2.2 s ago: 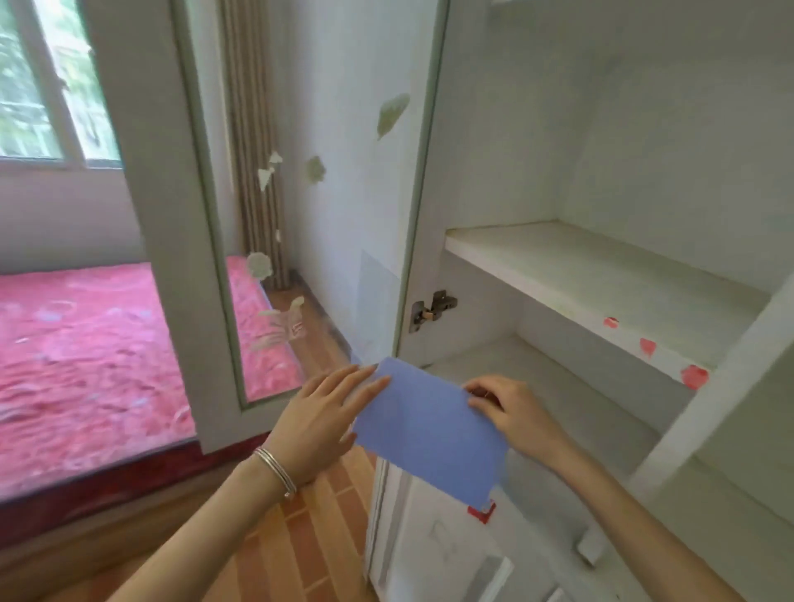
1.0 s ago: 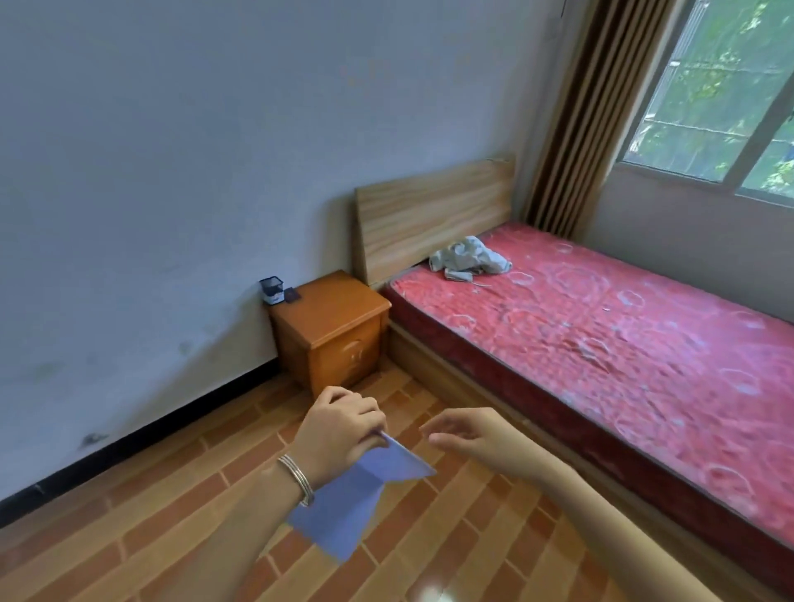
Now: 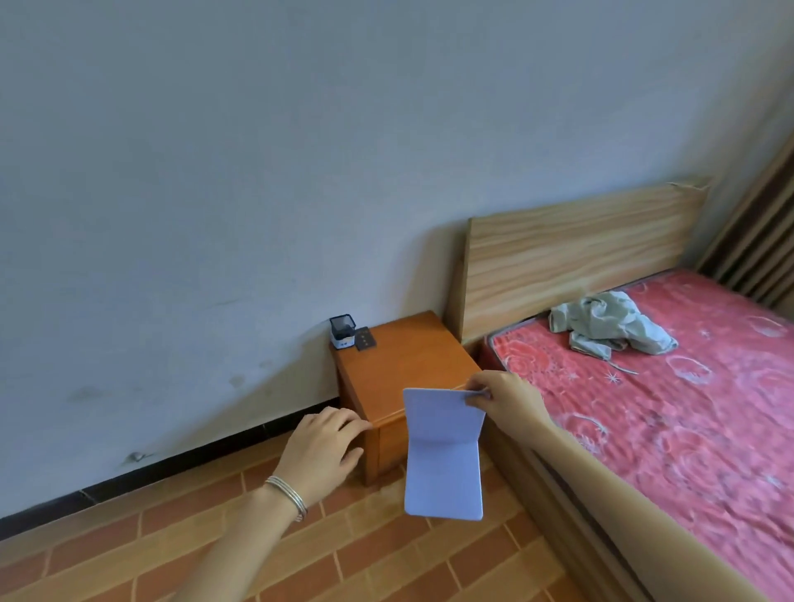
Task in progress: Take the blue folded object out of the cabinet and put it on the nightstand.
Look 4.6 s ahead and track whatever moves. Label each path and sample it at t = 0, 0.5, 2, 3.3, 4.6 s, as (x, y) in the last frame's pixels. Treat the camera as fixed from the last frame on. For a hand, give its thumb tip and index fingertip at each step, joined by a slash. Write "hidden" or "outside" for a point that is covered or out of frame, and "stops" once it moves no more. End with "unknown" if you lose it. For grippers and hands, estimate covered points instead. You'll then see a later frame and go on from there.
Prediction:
blue folded plastic bookend: (443, 449) (415, 330) (399, 334) (388, 296) hidden
left hand: (357, 469)/(368, 439) (371, 344)/(375, 343) (384, 352)/(375, 338) (394, 310)/(388, 304) outside
right hand: (468, 396)/(467, 396) (430, 299)/(429, 300) (407, 353)/(400, 346) (406, 308)/(400, 297) outside

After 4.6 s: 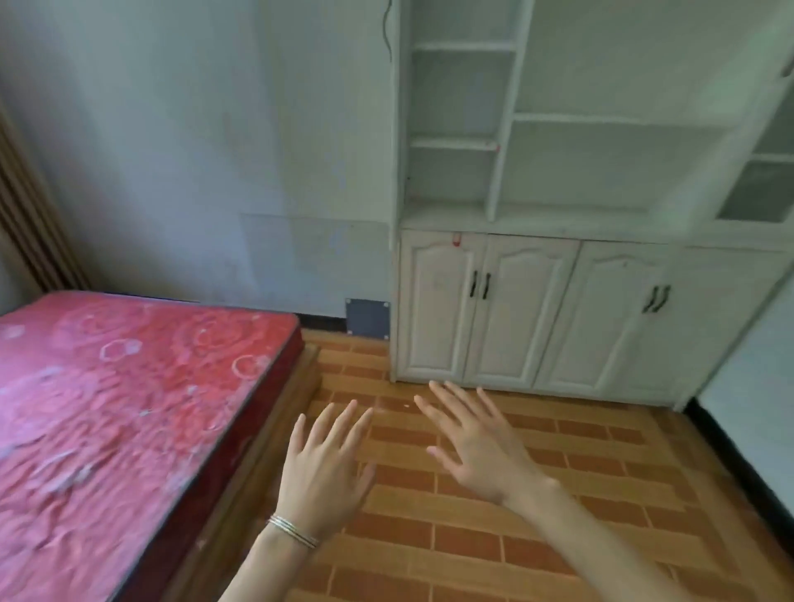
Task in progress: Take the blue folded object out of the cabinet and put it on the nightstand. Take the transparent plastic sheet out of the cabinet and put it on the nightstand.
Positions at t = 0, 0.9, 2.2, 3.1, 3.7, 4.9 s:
white cabinet door with glass pane and cartoon stickers: (763, 161) (763, 161) (763, 161) outside outside outside
left hand: (373, 471)/(368, 425) (632, 297)/(627, 282) (699, 174)/(697, 164) (707, 138)/(714, 120) (715, 137)/(717, 123) outside
right hand: (428, 446)/(419, 398) (669, 313)/(668, 285) (746, 178)/(748, 161) (736, 138)/(736, 130) (768, 132)/(775, 134) outside

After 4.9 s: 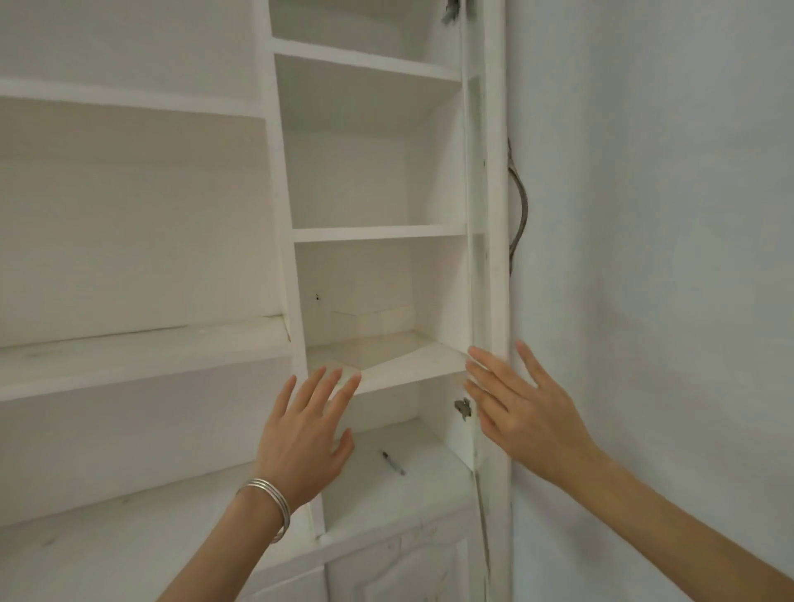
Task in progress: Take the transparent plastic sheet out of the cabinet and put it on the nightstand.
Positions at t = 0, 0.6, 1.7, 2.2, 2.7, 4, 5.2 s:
white cabinet door with glass pane and cartoon stickers: (493, 242) (560, 269) (508, 280) (508, 280) (508, 280) hidden hidden
left hand: (346, 432)/(348, 383) (489, 429)/(493, 383) (335, 393)/(344, 366) (336, 385)/(345, 361) (349, 373)/(359, 347) unknown
right hand: (480, 391)/(477, 375) (627, 402)/(618, 353) (398, 345)/(389, 323) (360, 328)/(359, 315) (390, 340)/(394, 330) unknown

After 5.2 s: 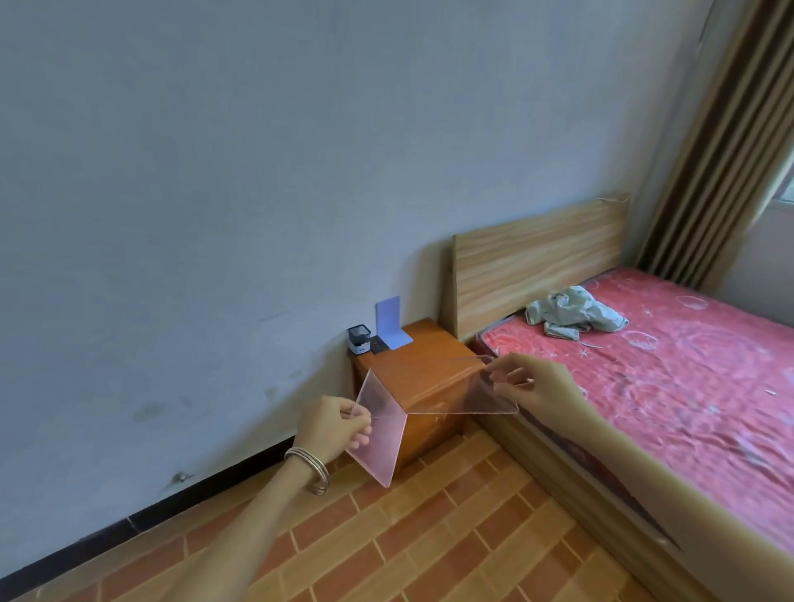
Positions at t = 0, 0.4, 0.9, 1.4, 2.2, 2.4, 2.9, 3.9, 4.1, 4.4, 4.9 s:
transparent folded plastic sheet: (416, 403) (453, 329) (462, 303) (430, 294) (420, 315) (420, 310) (416, 322) (416, 292) (416, 292) hidden hidden
left hand: (363, 424)/(370, 429) (423, 338)/(426, 341) (410, 311)/(406, 298) (402, 303)/(398, 297) (411, 329)/(403, 324) (410, 337)/(403, 330) (407, 342)/(404, 337) (448, 264)/(446, 267) (491, 247)/(493, 247) (576, 272)/(587, 273) (718, 425)/(768, 441)
right hand: (495, 387)/(485, 373) (508, 307)/(507, 305) (471, 270)/(469, 269) (434, 273)/(431, 274) (423, 299)/(420, 301) (429, 300)/(426, 295) (421, 338)/(415, 334) (468, 272)/(469, 263) (510, 257)/(517, 252) (592, 285)/(611, 281) (747, 480)/outside

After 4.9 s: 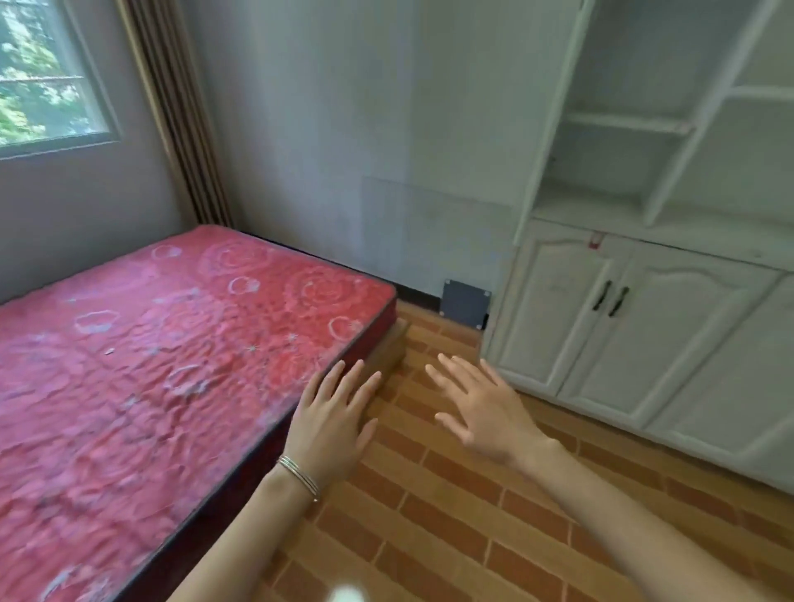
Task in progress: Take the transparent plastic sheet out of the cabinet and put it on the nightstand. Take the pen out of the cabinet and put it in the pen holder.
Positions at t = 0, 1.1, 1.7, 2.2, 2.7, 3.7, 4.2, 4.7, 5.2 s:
left hand: (374, 419)/(373, 384) outside outside outside outside outside outside outside outside
right hand: (433, 413)/(428, 362) outside outside outside outside outside outside outside outside

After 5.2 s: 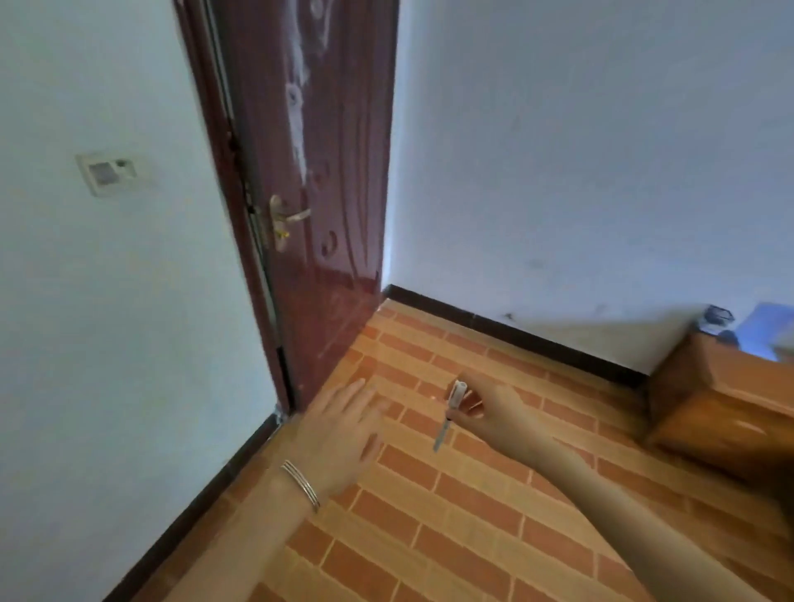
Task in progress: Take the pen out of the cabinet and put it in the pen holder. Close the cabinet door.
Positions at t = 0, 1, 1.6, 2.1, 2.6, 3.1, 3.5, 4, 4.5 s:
pen: (449, 415) outside outside outside outside (738, 296) (755, 282) hidden hidden
left hand: (378, 432)/(383, 406) (733, 337)/(733, 335) (785, 312)/(779, 315) (787, 286)/(777, 288) (756, 273)/(751, 278) (713, 303)/(716, 298) (748, 283)/(744, 286) outside outside
right hand: (444, 410)/(447, 401) outside outside outside (793, 280)/(792, 282) (736, 308)/(734, 311) (765, 300)/(764, 300) outside outside

